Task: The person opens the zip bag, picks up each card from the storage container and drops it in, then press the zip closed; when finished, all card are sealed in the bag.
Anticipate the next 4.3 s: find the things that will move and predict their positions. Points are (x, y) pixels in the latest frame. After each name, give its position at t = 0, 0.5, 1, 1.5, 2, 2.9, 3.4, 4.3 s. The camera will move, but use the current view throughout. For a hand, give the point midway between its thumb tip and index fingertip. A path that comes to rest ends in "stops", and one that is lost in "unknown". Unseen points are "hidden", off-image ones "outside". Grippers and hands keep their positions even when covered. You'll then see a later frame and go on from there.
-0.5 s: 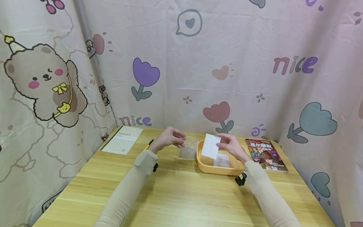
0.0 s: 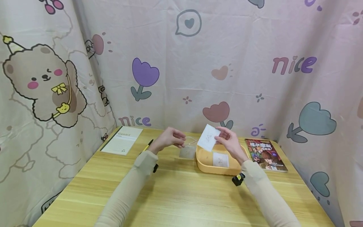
white card with a drawing: (209, 137) (202, 131) (198, 127) (194, 132) (191, 136) (188, 151) hidden hidden
right hand: (212, 134) (207, 128) (203, 125) (199, 129) (194, 131) (192, 139) (198, 140) (215, 152)

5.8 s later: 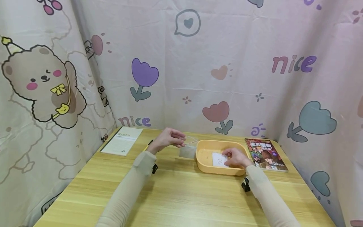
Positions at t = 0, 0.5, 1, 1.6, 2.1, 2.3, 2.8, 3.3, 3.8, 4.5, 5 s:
white card with a drawing: (220, 160) (220, 159) (220, 160) (220, 160) (220, 160) (219, 160) (219, 157) (214, 151) (211, 144) (206, 134) (197, 128)
right hand: (221, 162) (220, 160) (220, 159) (220, 159) (220, 160) (220, 160) (220, 153) (217, 147) (214, 139) (210, 130) (203, 125)

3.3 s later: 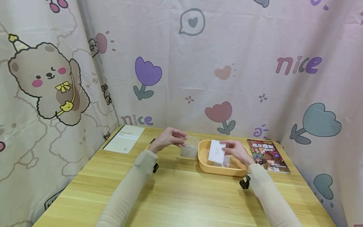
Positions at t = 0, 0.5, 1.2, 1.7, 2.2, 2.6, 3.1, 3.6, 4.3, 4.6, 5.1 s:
white card with a drawing: (217, 151) (214, 144) (209, 134) (200, 127) (197, 127) (193, 133) (191, 139) (190, 146) (188, 152) hidden hidden
right hand: (219, 148) (217, 139) (212, 130) (205, 125) (202, 125) (196, 128) (193, 134) (193, 139) (202, 141) (210, 145) (219, 150)

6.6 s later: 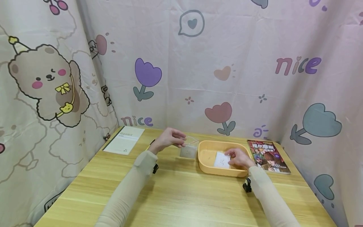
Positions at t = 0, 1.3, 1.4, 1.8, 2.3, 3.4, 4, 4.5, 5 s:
white card with a drawing: (222, 160) (219, 153) (218, 152) (215, 147) (210, 139) (199, 126) (196, 131) (196, 134) (193, 140)
right hand: (225, 162) (222, 148) (221, 147) (218, 142) (213, 135) (203, 123) (198, 127) (197, 128) (193, 133)

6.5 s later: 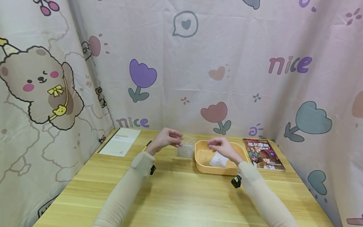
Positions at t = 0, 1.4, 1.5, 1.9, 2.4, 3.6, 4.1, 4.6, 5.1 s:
white card with a drawing: (219, 160) (218, 160) (218, 160) (218, 159) (214, 153) (207, 137) (203, 129) (197, 127) (193, 132)
right hand: (205, 147) (220, 163) (219, 163) (218, 162) (214, 151) (209, 133) (205, 127) (201, 125) (196, 129)

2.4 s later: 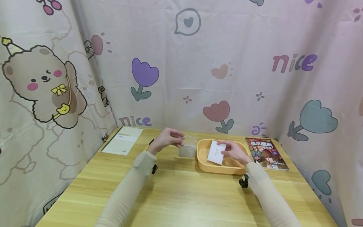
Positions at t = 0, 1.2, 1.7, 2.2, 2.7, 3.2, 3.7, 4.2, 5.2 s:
white card with a drawing: (217, 153) (209, 136) (205, 128) (199, 126) (194, 132) (194, 136) (193, 140) (191, 145) (189, 152)
right hand: (217, 150) (211, 132) (208, 126) (204, 124) (198, 128) (194, 131) (194, 135) (194, 139) (194, 140)

